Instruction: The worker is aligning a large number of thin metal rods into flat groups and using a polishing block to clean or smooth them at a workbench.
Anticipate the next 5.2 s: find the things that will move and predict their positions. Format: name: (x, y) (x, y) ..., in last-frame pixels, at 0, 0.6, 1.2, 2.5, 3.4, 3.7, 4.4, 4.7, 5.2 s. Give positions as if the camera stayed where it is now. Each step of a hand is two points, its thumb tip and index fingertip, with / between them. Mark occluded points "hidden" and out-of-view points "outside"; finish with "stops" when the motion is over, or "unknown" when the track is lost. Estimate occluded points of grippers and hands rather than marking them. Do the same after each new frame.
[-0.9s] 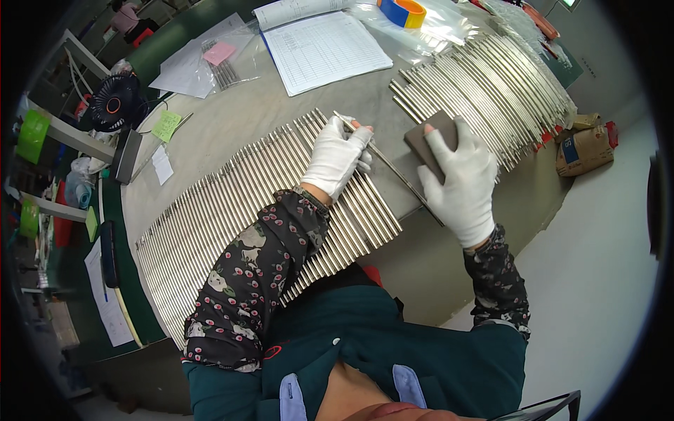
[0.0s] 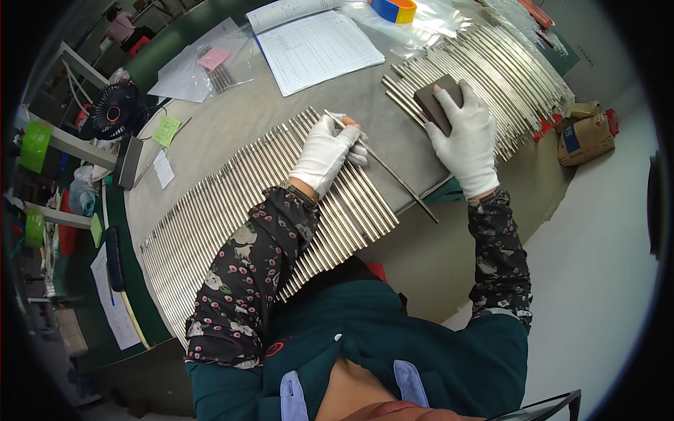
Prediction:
thin metal rod: (383, 165) (363, 162) (340, 155) (359, 163) (350, 158) stops
flat group of thin metal rods: hidden hidden hidden (358, 161) (351, 165) (347, 167) (332, 172) (324, 178) (315, 182)
left hand: (357, 125)/(353, 126) (287, 112)/(276, 94) (179, 286)/(161, 267) (157, 302)/(155, 290) (158, 301)/(155, 288) (158, 301)/(156, 288) (161, 299)/(158, 286) stops
right hand: (431, 127)/(438, 93) (390, 190)/(384, 173) (362, 231)/(351, 182) (381, 230)/(377, 213) (369, 248)/(356, 228) (363, 255)/(348, 232) (349, 263)/(330, 241) (345, 267)/(322, 246) (331, 268)/(308, 250)

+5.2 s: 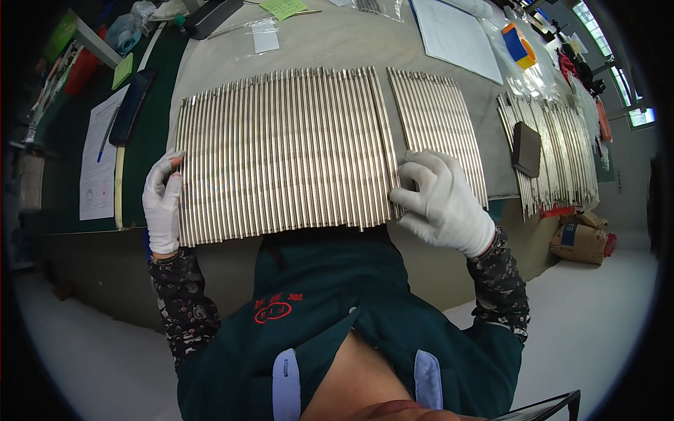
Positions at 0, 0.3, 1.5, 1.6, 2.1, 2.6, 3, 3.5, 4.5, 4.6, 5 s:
flat group of thin metal rods: (442, 143) (438, 142) (420, 140) (415, 140) (406, 138) (400, 136) (388, 136) (380, 137) (353, 136) stops
right hand: (406, 223)/(402, 196) (400, 225)/(395, 198) (375, 228)/(363, 198) (372, 229)/(359, 199) (357, 227)/(343, 195) (342, 218)/(328, 186) (329, 212)/(311, 181) (317, 208)/(299, 180) (286, 207)/(262, 177) (280, 203)/(259, 172) (267, 202)/(250, 172)

